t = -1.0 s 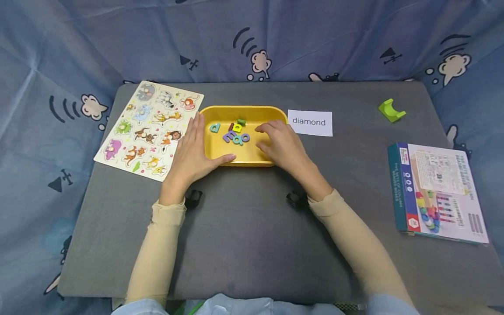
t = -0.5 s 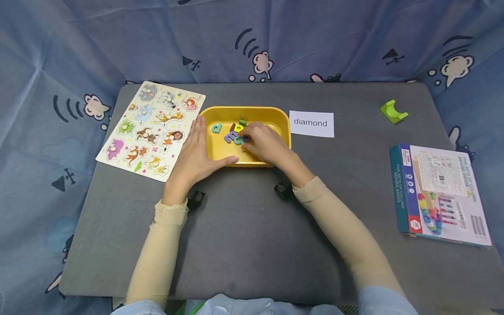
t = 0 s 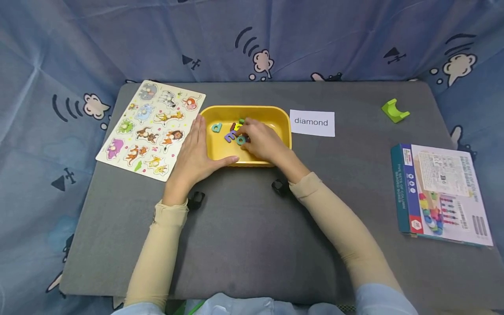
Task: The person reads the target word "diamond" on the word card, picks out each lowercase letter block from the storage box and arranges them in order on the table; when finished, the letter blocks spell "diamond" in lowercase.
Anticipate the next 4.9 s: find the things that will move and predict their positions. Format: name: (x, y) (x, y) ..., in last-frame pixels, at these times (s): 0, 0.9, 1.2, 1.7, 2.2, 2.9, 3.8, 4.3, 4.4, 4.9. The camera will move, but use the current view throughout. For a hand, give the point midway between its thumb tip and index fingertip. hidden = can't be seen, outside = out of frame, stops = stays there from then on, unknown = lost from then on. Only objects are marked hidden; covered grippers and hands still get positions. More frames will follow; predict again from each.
teal letter d block: (241, 140) (284, 131) (300, 119) (302, 130) (298, 148) stops
right hand: (247, 141) (289, 133) (307, 123) (310, 132) (304, 151) (301, 126) (224, 134) (231, 131) (235, 129) (239, 134)

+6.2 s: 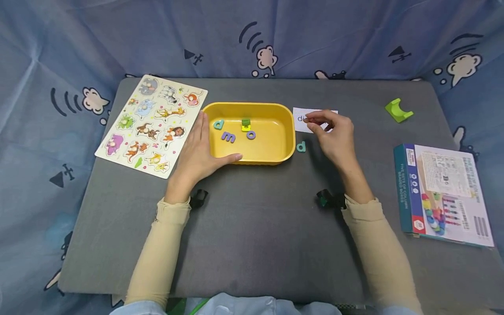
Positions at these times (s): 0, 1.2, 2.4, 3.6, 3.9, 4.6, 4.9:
dark red letter i block: (306, 121) (309, 145) stops
yellow letter a block: (246, 128) (246, 128) (246, 128) (243, 137) (245, 138) (259, 123) (298, 118)
right hand: (314, 119) (318, 146) (262, 137) (250, 140) (251, 141) (262, 125) (300, 120)

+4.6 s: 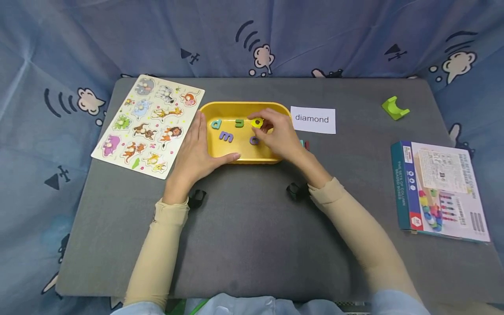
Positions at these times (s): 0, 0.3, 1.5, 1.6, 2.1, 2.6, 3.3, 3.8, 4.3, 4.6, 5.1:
yellow letter a block: (257, 123) (295, 117) (318, 146) stops
purple letter m block: (226, 136) (226, 136) (226, 136) (226, 136) (226, 136) (226, 136) (226, 136) (227, 136) (252, 126) (273, 126) (328, 133)
right hand: (260, 124) (298, 119) (324, 144) (324, 144) (323, 144) (304, 125) (245, 140) (239, 138) (263, 127) (282, 125) (336, 129)

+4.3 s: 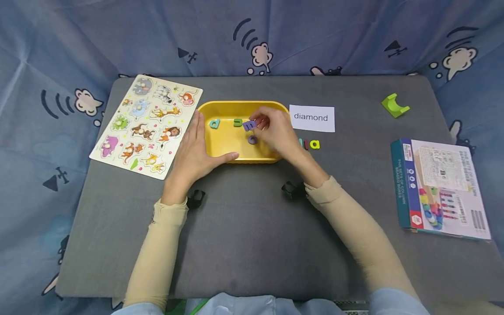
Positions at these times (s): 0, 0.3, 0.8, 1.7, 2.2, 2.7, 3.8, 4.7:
purple letter m block: (250, 125) (271, 125) (327, 132) (329, 144) stops
purple letter o block: (252, 139) (252, 139) (252, 139) (252, 139) (252, 139) (252, 139) (252, 135) (340, 130)
right hand: (261, 126) (280, 124) (335, 128) (336, 139) (311, 115) (273, 129) (259, 138) (347, 128)

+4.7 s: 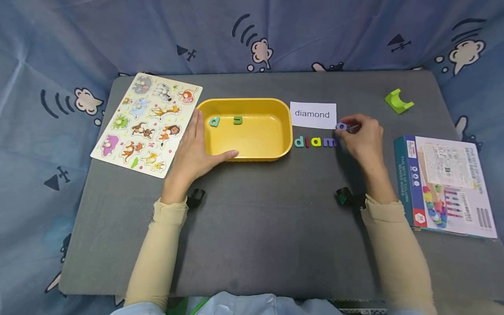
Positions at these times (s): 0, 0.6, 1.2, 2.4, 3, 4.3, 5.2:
purple letter o block: (342, 127) (344, 143) hidden (343, 143) stops
green letter n block: (238, 120) (238, 120) (238, 120) (243, 129) (249, 135) (340, 127) (354, 143)
right hand: (349, 126) (350, 142) (320, 121) (248, 134) (254, 139) (349, 126) (363, 142)

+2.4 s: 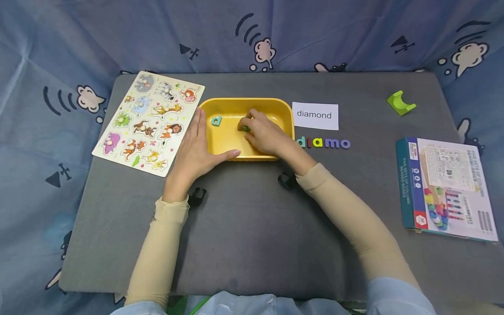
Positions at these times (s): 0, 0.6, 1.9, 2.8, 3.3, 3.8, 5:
green letter n block: (245, 129) (251, 135) (342, 128) (356, 144) stops
teal letter d block: (216, 121) (216, 121) (216, 121) (216, 121) (216, 121) (216, 121) (226, 133)
right hand: (250, 133) (256, 139) (352, 127) (365, 143) (342, 119) (268, 114) (234, 136)

